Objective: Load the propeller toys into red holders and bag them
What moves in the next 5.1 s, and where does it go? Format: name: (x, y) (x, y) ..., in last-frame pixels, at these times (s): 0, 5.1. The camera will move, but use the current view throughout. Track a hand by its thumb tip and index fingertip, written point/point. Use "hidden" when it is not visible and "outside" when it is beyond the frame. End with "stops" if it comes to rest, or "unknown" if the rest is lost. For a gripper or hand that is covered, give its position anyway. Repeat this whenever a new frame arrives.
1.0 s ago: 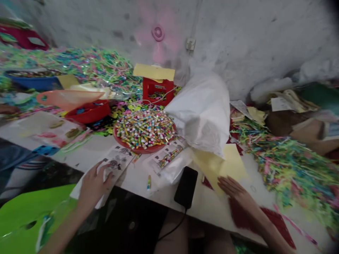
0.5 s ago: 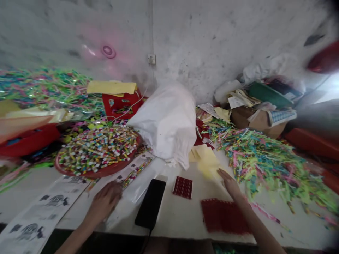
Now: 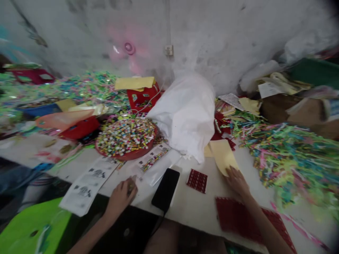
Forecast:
left hand: (133, 188)/(133, 182) (132, 158)/(135, 154)
right hand: (228, 175)/(227, 169) (177, 234)/(176, 226)

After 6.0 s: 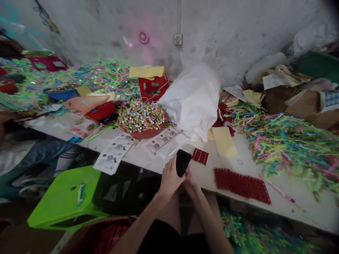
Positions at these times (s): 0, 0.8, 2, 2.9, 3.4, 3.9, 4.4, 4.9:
black smartphone: (182, 163) (195, 213) (193, 204) (193, 200) (193, 201) (194, 201) stops
left hand: (183, 172)/(177, 154) (190, 204)/(198, 203) (188, 209)/(193, 194) (188, 206)/(192, 192) (186, 208)/(191, 193) (186, 211)/(194, 195) (187, 207)/(195, 194) (187, 208)/(194, 193)
right hand: (189, 162)/(181, 158) (209, 191)/(199, 189) (203, 202)/(209, 179) (209, 210)/(199, 199) (207, 234)/(194, 219) (209, 231)/(196, 211) (209, 225)/(199, 204) (214, 218)/(202, 198)

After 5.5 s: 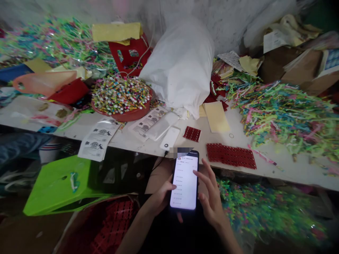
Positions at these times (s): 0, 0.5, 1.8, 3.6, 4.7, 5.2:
black smartphone: (185, 179) (185, 179) (187, 184) (169, 159) (110, 145) (107, 138)
left hand: (177, 185)/(185, 171) (177, 183)/(185, 172) (179, 190)/(187, 174) (166, 156)/(171, 156) (101, 143)/(103, 143) unknown
right hand: (199, 196)/(194, 173) (197, 205)/(186, 187) (204, 184)/(202, 160) (196, 174)/(192, 161) (194, 180)/(194, 173) (200, 176)/(198, 167)

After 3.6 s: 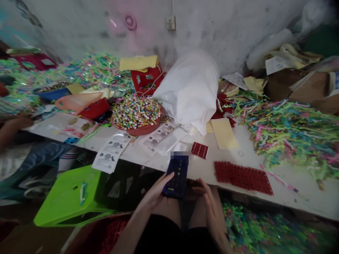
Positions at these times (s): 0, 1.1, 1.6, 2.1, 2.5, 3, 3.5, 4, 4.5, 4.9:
black smartphone: (176, 176) (121, 157) (119, 150) (117, 143) stops
left hand: (174, 173)/(178, 173) (115, 155)/(115, 156) unknown
right hand: (204, 195)/(200, 180) (202, 202)/(201, 193) (208, 198)/(206, 187) (218, 180)/(223, 171) (216, 182)/(221, 172) (217, 184)/(223, 173) (216, 186)/(220, 175) (214, 187)/(218, 177) stops

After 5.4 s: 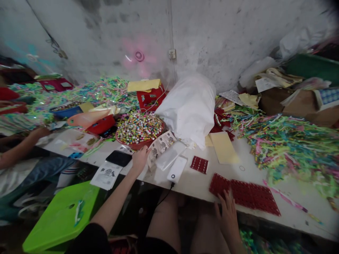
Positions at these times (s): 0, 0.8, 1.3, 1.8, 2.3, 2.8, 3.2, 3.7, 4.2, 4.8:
printed sticker label sheet: (162, 145) (174, 163) (193, 207) (191, 213) (192, 234) (193, 239) (192, 220) (190, 236) (189, 243) (189, 236)
red perforated holder: (219, 186) (210, 185) stops
left hand: (150, 150)/(147, 151) (153, 166)/(152, 159) (182, 198)/(185, 190) (191, 201)/(197, 199) (191, 211)/(194, 218) (194, 216)/(198, 223) (193, 219)/(197, 227) (188, 219)/(186, 229) (189, 216)/(189, 222) (191, 216)/(192, 224)
right hand: (215, 205)/(218, 195) (206, 197)/(210, 183) (213, 193)/(210, 182) (194, 206)/(189, 194) (195, 218)/(188, 201) (199, 212)/(192, 211) (197, 207)/(194, 214) (193, 211)/(191, 215) (194, 216)/(190, 207) (197, 216)/(192, 214)

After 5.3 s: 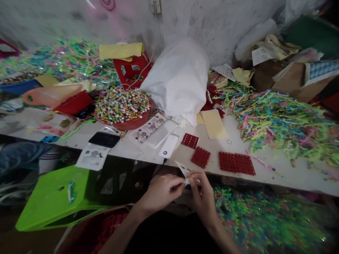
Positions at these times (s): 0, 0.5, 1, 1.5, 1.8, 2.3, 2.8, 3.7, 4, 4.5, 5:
printed sticker label sheet: (183, 197) (189, 176) (153, 135) (156, 137) stops
single white printed sticker: hidden (220, 158) (255, 168) (202, 170) (194, 168) (198, 165) (201, 161) (197, 162) (200, 160) stops
left hand: (184, 185)/(187, 189) (179, 172)/(182, 177) (151, 126)/(149, 122) (200, 161)/(200, 165) (195, 162)/(194, 160) (196, 167)/(192, 161) (201, 166)/(196, 162) (189, 157)/(189, 155) (190, 157)/(191, 150) (192, 159)/(195, 157) (189, 164)/(193, 155)
right hand: (192, 179)/(189, 180) (236, 161)/(234, 162) (268, 170)/(264, 168) (203, 178)/(207, 170) (214, 172)/(220, 165) (211, 170)/(211, 167) (210, 153)/(209, 154) (210, 164)/(207, 164) (214, 163)/(214, 159) (213, 166)/(209, 158) (212, 166)/(210, 158)

